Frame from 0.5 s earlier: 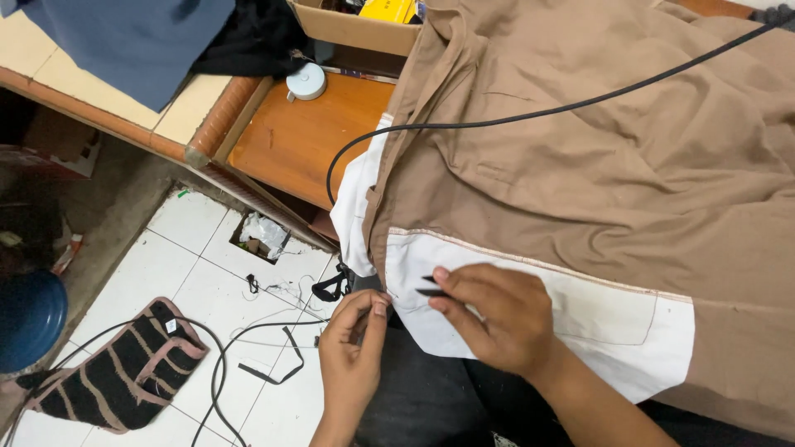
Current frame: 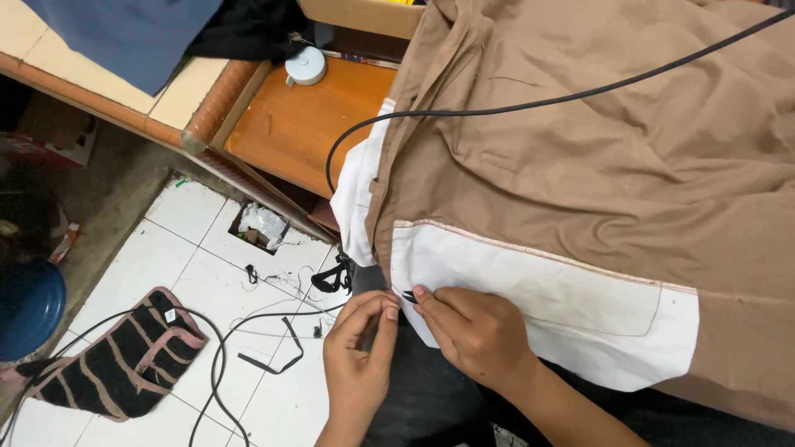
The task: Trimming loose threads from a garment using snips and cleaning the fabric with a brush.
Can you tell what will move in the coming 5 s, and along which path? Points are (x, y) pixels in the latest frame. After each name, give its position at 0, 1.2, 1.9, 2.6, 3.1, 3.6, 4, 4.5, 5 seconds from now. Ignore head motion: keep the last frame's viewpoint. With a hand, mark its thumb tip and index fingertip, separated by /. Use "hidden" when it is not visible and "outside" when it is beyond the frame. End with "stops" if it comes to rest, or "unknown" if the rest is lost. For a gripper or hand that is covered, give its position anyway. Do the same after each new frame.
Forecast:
tan shorts with white pocket lining: (621, 199) (627, 197) (630, 199) (631, 199) (622, 199) (628, 201) (635, 206) (645, 188) (546, 162)
small black thread snips: (414, 297) (469, 326) (452, 319) (428, 315) (403, 307) (409, 311) (655, 369) outside outside
left hand: (390, 311)/(400, 306) (392, 287)/(387, 274) (353, 323)/(362, 328) (381, 298)/(387, 293) (385, 309)/(390, 304) (373, 311)/(385, 307) (392, 282)/(365, 257) (372, 230)/(347, 222) (648, 264)/(652, 185)
right hand: (416, 301)/(419, 300) (464, 331)/(474, 320) (448, 328)/(458, 311) (428, 322)/(433, 310) (407, 311)/(408, 303) (411, 314)/(414, 308) (625, 392)/(605, 359) outside outside

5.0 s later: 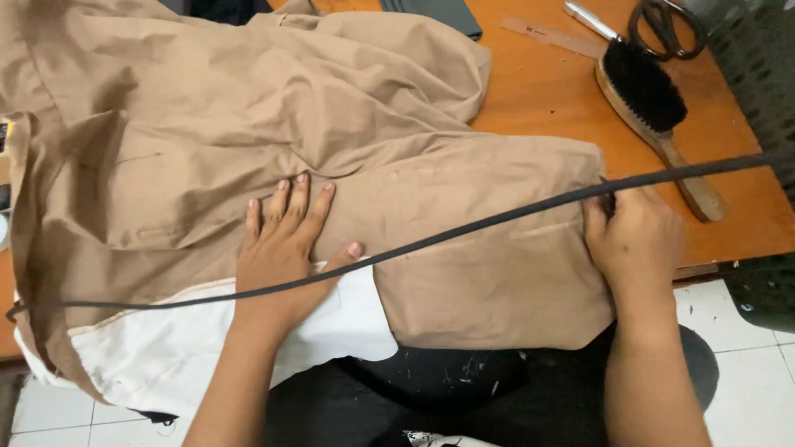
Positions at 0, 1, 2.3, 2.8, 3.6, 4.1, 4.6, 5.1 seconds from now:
tan shorts with white pocket lining: (267, 199) (268, 171) (262, 161) stops
small black thread snips: (607, 201) (584, 81) (468, 204) (446, 215) (443, 215) (443, 213) (463, 191) (462, 223)
left hand: (359, 247)/(330, 183) (426, 236)/(431, 240) (429, 211)/(424, 223) (430, 205)/(431, 219) (433, 199)/(426, 215) (433, 199)/(422, 215) (420, 179)/(410, 203) (423, 184)/(422, 199)
right hand: (589, 191)/(611, 205) (547, 101)/(597, 87) (450, 209)/(448, 208) (436, 215)/(461, 224) (437, 208)/(464, 224) (435, 207)/(461, 222) (454, 187)/(455, 206) (438, 229)/(431, 230)

